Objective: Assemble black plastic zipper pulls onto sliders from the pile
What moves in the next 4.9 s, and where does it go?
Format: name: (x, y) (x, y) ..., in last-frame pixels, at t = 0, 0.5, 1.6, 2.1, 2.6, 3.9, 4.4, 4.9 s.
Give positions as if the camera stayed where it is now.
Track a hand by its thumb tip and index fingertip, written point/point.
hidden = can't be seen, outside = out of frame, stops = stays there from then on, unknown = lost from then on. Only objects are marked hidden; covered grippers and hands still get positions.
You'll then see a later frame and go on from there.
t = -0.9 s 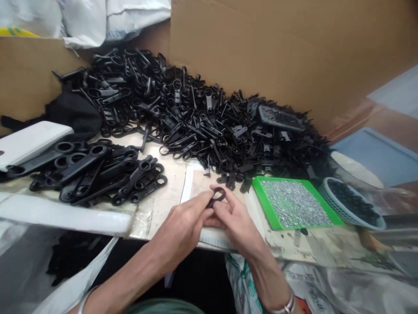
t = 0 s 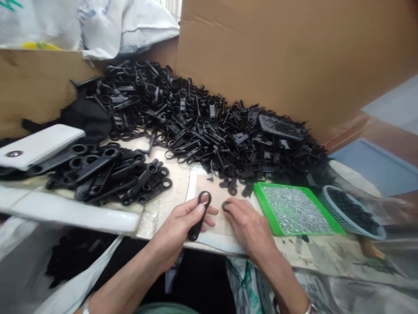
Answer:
black plastic zipper pull: (199, 215) (201, 225) (198, 217) (205, 209) (211, 226) hidden hidden hidden
small black ring insert: (225, 207) (220, 204) (211, 204) (208, 205) (214, 224) hidden hidden hidden
left hand: (209, 203)/(216, 203) (212, 215)/(218, 207) (215, 222)/(222, 205) (209, 218)/(220, 200) (218, 233)/(219, 204) unknown
right hand: (230, 212)/(225, 212) (223, 209)/(222, 196) (214, 211)/(213, 198) (212, 211)/(207, 198) (218, 226)/(211, 225) (244, 192)/(239, 187) (240, 196)/(241, 186) (242, 198)/(239, 189)

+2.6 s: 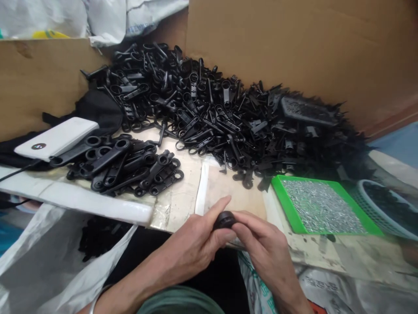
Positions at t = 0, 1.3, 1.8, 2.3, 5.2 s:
right hand: (232, 222)/(224, 220) (259, 185)/(253, 179) (254, 189)/(255, 178) (256, 191)/(253, 182) unknown

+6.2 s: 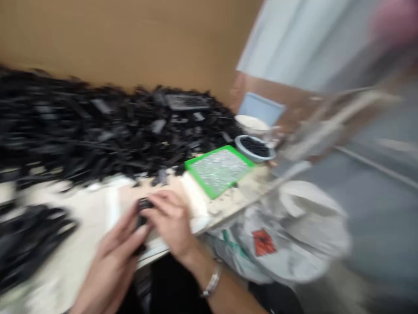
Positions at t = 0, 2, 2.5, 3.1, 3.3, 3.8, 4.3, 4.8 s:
black plastic zipper pull: hidden hidden hidden hidden hidden (95, 214) (100, 226) (110, 235)
left hand: (149, 225)/(140, 205) outside outside (75, 241)/(91, 224) (77, 249)/(95, 229) (104, 225)/(119, 205) (112, 229)/(117, 217) (117, 235)/(122, 216)
right hand: (141, 209)/(139, 199) (131, 182)/(134, 182) (131, 187)/(137, 197) (117, 161)/(123, 160) (125, 161)/(128, 165) (91, 241)/(103, 245) (171, 171)/(168, 169) (170, 165)/(168, 161)

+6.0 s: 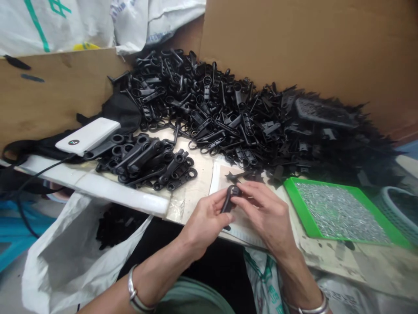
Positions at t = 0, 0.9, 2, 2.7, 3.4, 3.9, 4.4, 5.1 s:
black plastic zipper pull: hidden hidden hidden (269, 183) (237, 202) (215, 201) (220, 209) (218, 201)
small black ring insert: hidden hidden hidden hidden (245, 201) (237, 203) (227, 194) (222, 198)
left hand: (239, 219)/(243, 184) (234, 218)/(245, 203) (159, 147)/(167, 142) (221, 166)/(219, 167) (244, 187)/(244, 184) (230, 190)/(228, 183) (235, 210)/(245, 190) (229, 214)/(234, 203)

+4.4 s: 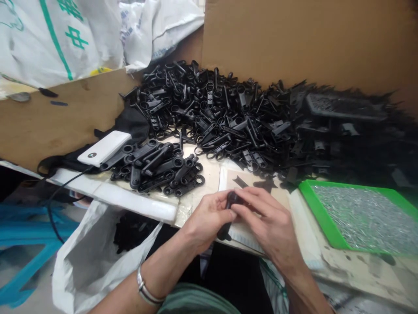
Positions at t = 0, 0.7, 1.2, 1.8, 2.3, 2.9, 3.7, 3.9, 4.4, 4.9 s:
black plastic zipper pull: (227, 215) (225, 207) (213, 202) hidden hidden hidden hidden hidden hidden hidden
small black ring insert: (234, 200) (228, 204) (215, 200) hidden hidden hidden hidden hidden hidden hidden
black plastic zipper pull: hidden hidden hidden hidden hidden (200, 136) (266, 181) (259, 181) (267, 201) (260, 220)
black plastic zipper pull: hidden hidden hidden hidden hidden (192, 128) (221, 168) stops
left hand: (242, 217)/(252, 196) (236, 222)/(241, 210) (218, 202)/(230, 199) (139, 147)/(148, 141) (138, 145)/(142, 136) (143, 144)/(138, 132) (219, 187)/(225, 178) (234, 196)/(238, 192) (260, 213)/(260, 188) (266, 213)/(267, 204)

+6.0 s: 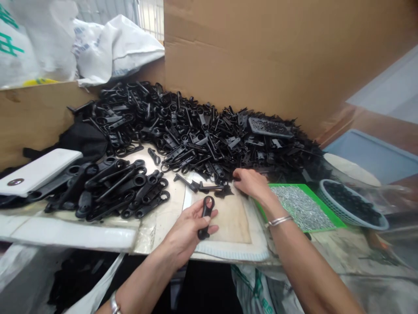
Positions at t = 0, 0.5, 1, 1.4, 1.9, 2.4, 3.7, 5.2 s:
black plastic zipper pull: (205, 217) (207, 216) (206, 218) (208, 219) (212, 224) hidden hidden hidden
small black ring insert: (236, 179) (213, 202) (210, 203) (210, 207) (215, 220) hidden hidden hidden
left hand: (214, 218)/(215, 201) (217, 219)/(220, 199) (219, 219)/(222, 196) (218, 224)/(221, 200) (213, 229)/(221, 213) (138, 205)/(141, 184) (155, 198)/(161, 187) (211, 203)/(209, 195)
right hand: (236, 181)/(235, 177) (217, 204)/(212, 197) (215, 205)/(210, 198) (213, 209)/(208, 203) (216, 222)/(213, 226) (212, 203)/(209, 203) (205, 165)/(200, 162) (220, 204)/(216, 195)

